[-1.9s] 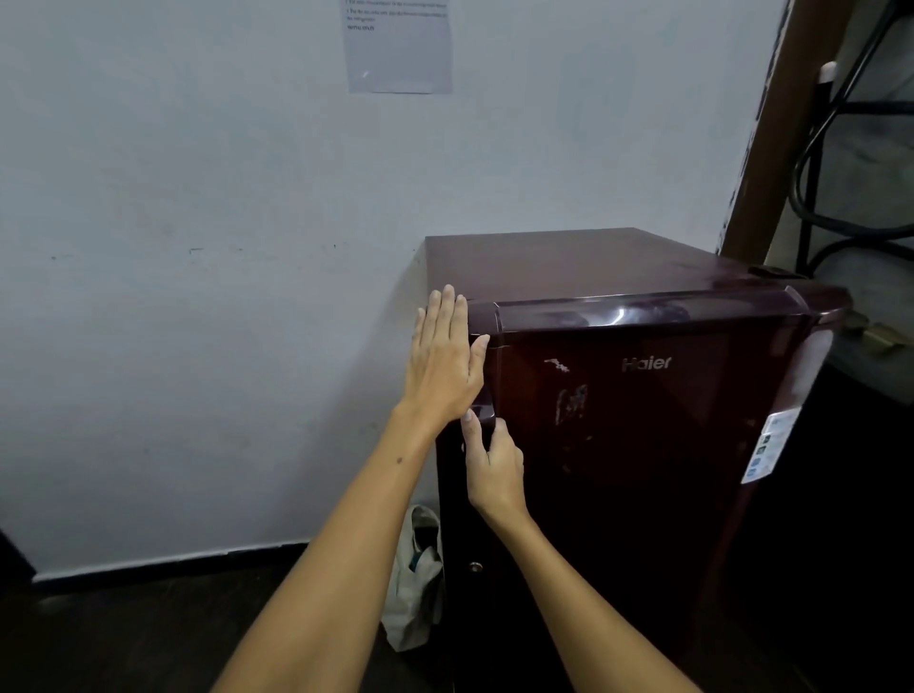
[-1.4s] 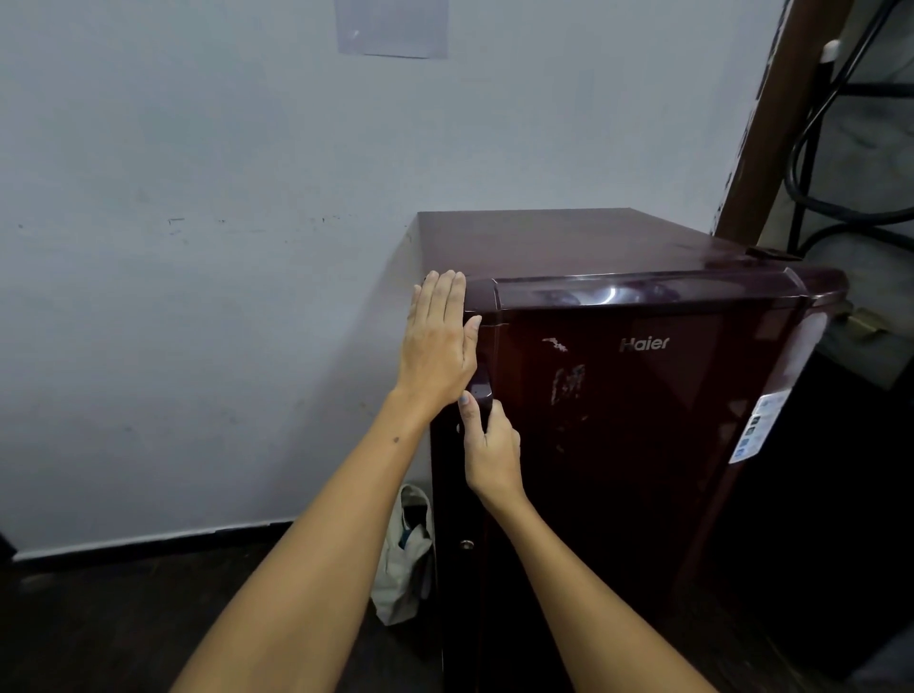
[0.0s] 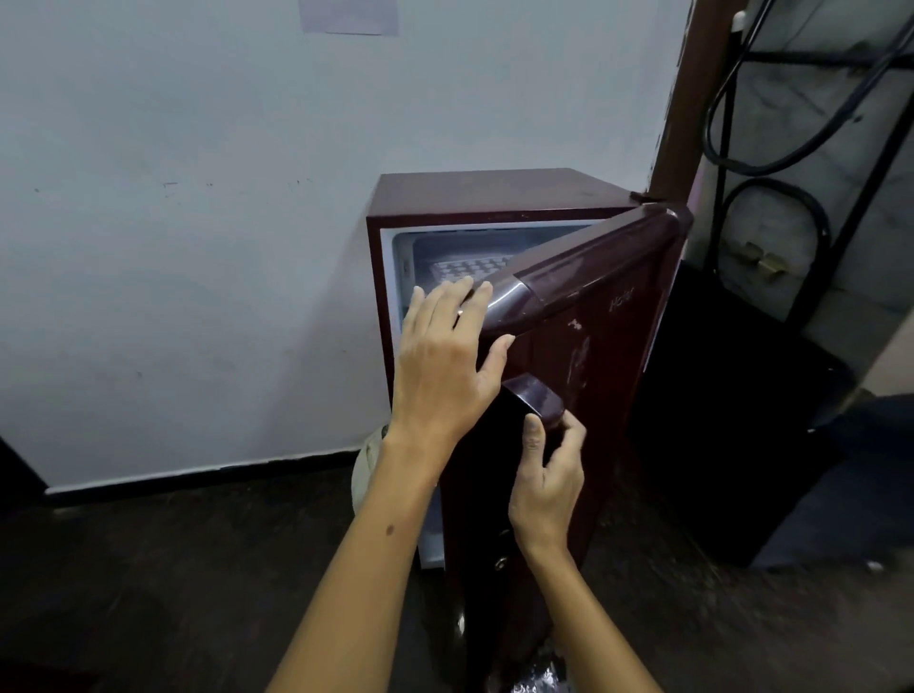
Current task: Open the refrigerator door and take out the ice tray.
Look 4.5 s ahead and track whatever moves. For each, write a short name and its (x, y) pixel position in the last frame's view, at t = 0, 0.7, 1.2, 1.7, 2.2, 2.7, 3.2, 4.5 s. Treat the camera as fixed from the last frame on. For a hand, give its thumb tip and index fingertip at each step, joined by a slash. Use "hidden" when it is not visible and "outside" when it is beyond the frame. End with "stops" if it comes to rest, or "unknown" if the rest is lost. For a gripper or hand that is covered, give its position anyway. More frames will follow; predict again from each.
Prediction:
maroon refrigerator door: (571, 421) (667, 484) (734, 480) (783, 491) (829, 496) (850, 489) (765, 477) (765, 477)
left hand: (504, 335)/(482, 286) (591, 418)/(582, 388) (664, 439)/(660, 388) (761, 463)/(741, 408) (843, 469)/(818, 407) (865, 458)/(845, 401) (536, 327)/(516, 319) (437, 276)/(442, 274)
right hand: (537, 417)/(545, 407) (867, 502)/(818, 476) (687, 474)/(715, 416) (755, 496)/(804, 464) (865, 495)/(910, 457) (901, 482)/outside (673, 325)/(678, 317) (522, 264)/(524, 262)

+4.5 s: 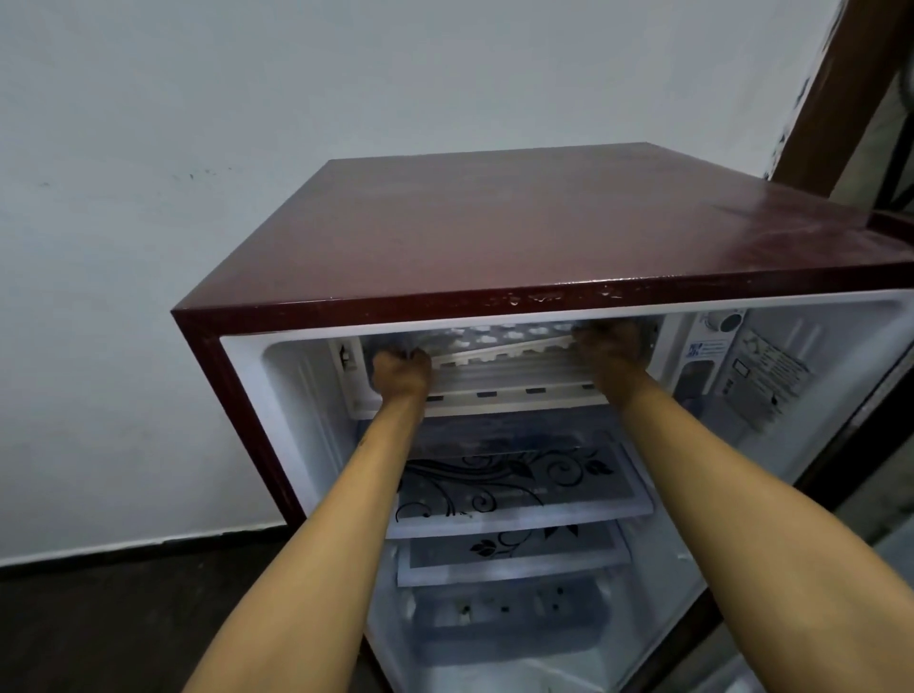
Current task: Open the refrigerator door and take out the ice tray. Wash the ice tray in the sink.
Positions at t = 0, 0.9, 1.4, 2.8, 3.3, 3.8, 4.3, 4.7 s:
white ice tray: (493, 343) outside hidden hidden hidden hidden hidden hidden
left hand: (413, 358)/(422, 359) outside unknown
right hand: (573, 330)/(575, 322) outside unknown

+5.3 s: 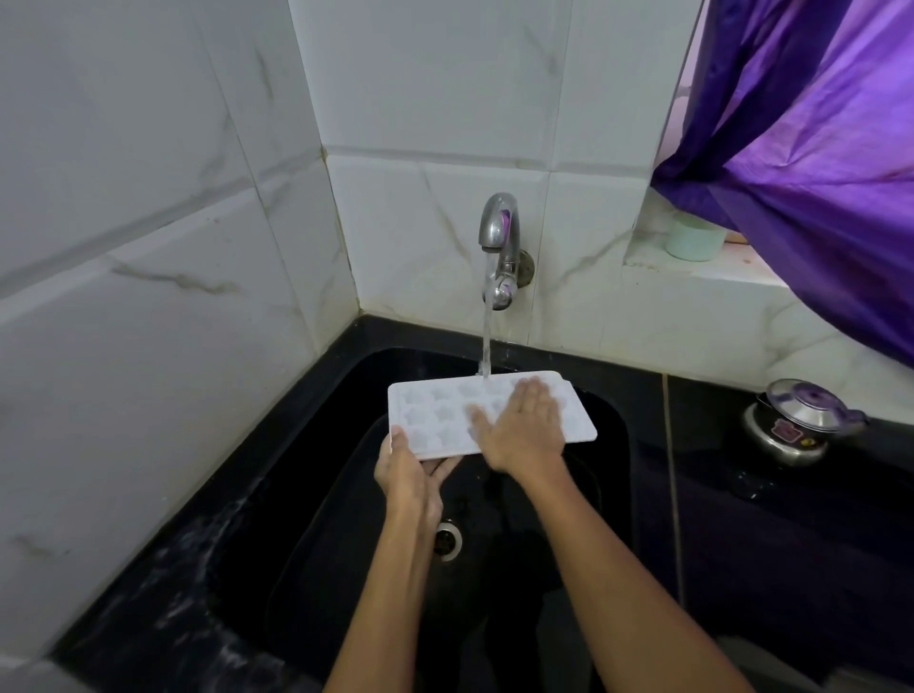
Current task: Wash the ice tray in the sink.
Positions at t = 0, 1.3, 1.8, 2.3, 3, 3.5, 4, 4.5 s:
white ice tray: (490, 414) (527, 414) (512, 416) (465, 443) (515, 445) (557, 427) (569, 411) (535, 408)
left hand: (401, 428)/(415, 419) (445, 424)/(467, 424) (428, 416)/(449, 412) (394, 451)/(417, 454) (427, 431)/(431, 437) (466, 403)/(484, 407) (486, 385)/(497, 389) (455, 387)/(468, 393)
right hand: (474, 406)/(523, 377) (461, 419)/(461, 388) (445, 406)/(471, 372) (513, 451)/(516, 416) (589, 397)/(602, 422) (645, 421)/(641, 415) (665, 425)/(656, 416) (632, 414)/(613, 412)

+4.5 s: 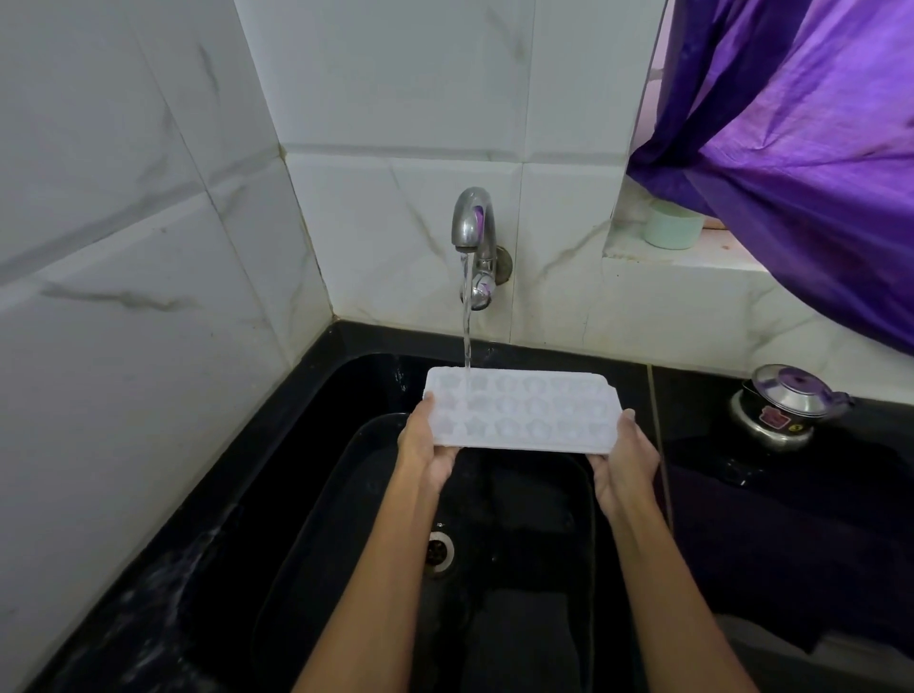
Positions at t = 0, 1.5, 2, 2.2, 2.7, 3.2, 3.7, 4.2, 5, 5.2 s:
white ice tray: (521, 410) (394, 434) (402, 408) (430, 396) (478, 397) (472, 405) (473, 452) (501, 556) (520, 598) (516, 599)
left hand: (438, 394)/(451, 398) (306, 437)/(318, 442) (322, 413)/(330, 415) (352, 396)/(362, 397) (398, 392)/(409, 391) (390, 401)/(402, 401) (373, 456)/(385, 453) (384, 573)/(417, 560) (371, 617)/(414, 621) (366, 616)/(409, 620)
right hand: (620, 410)/(601, 409) (491, 410)/(477, 408) (495, 380)/(477, 389) (528, 368)/(515, 378) (457, 264)/(469, 298) (472, 275)/(471, 296) (561, 385)/(556, 420) (619, 492)/(589, 514) (658, 529)/(594, 500) (644, 529)/(579, 495)

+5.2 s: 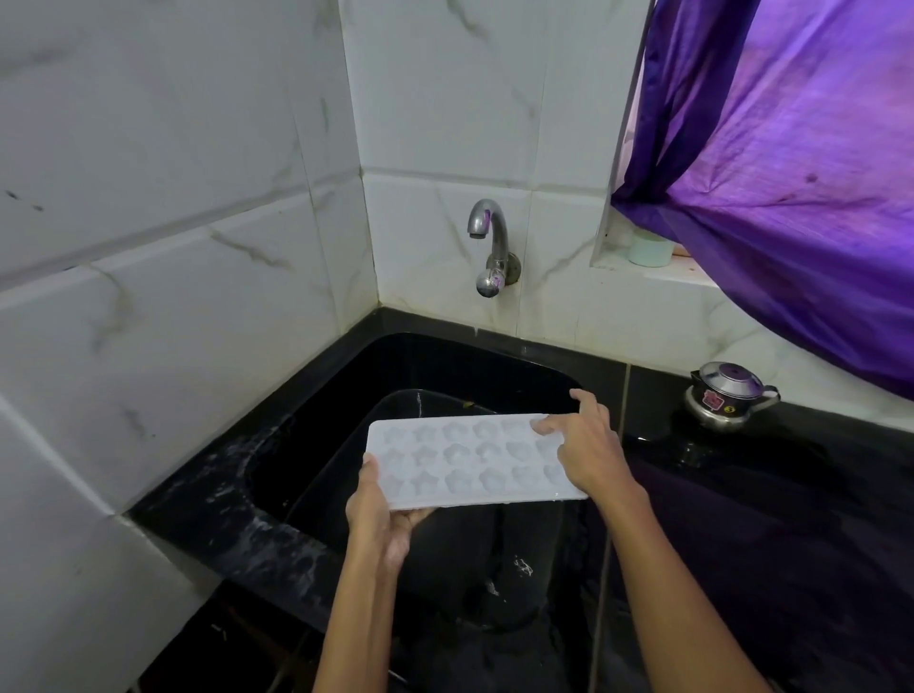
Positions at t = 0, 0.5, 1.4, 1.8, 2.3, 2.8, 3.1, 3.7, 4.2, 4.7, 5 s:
right hand: (579, 442)/(538, 418) (571, 445)/(540, 424) (574, 450)/(544, 433) (570, 451)/(552, 431) (565, 442)/(511, 415) (564, 445)/(522, 429) (568, 448)/(522, 429) (561, 446)/(521, 433) (562, 451)/(524, 441) (537, 448)/(490, 435) (536, 450)/(486, 426)

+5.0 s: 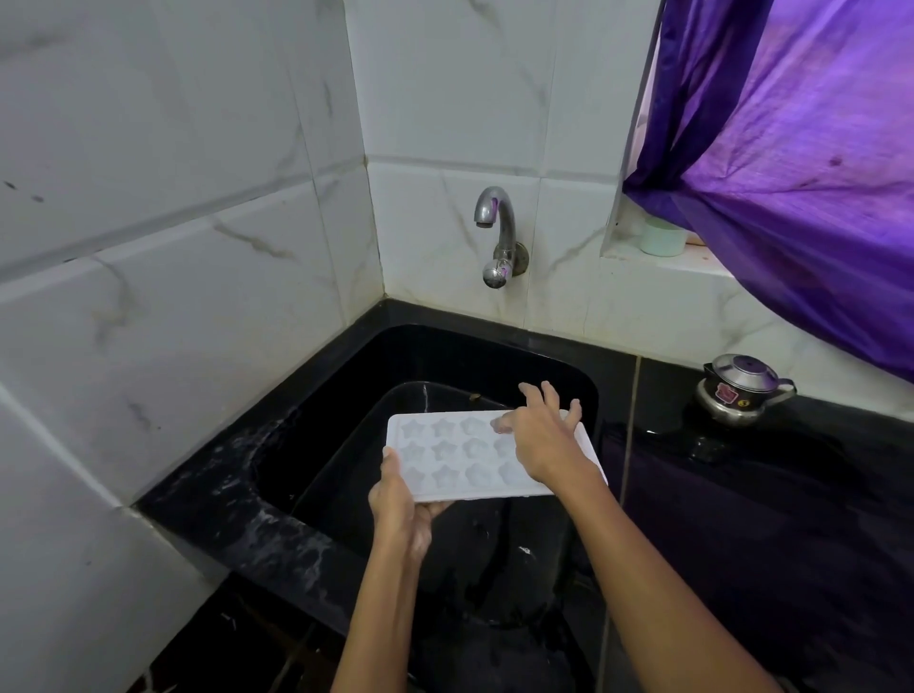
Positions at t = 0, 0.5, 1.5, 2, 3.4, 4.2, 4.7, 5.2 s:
white ice tray: (494, 454) (492, 454) (496, 455) (498, 452) (502, 448) (498, 449) (492, 450) (473, 441)
left hand: (393, 444)/(428, 452) (392, 445)/(425, 451) (397, 445)/(428, 452) (398, 443)/(429, 449) (399, 443)/(430, 449) (396, 444)/(428, 449) (393, 444)/(424, 450) (374, 440)/(406, 444)
right hand: (544, 444)/(493, 419) (539, 445)/(493, 420) (517, 446)/(465, 420) (518, 444)/(469, 418) (485, 439)/(442, 416) (451, 439)/(408, 418) (451, 438)/(410, 414) (584, 434)/(543, 415)

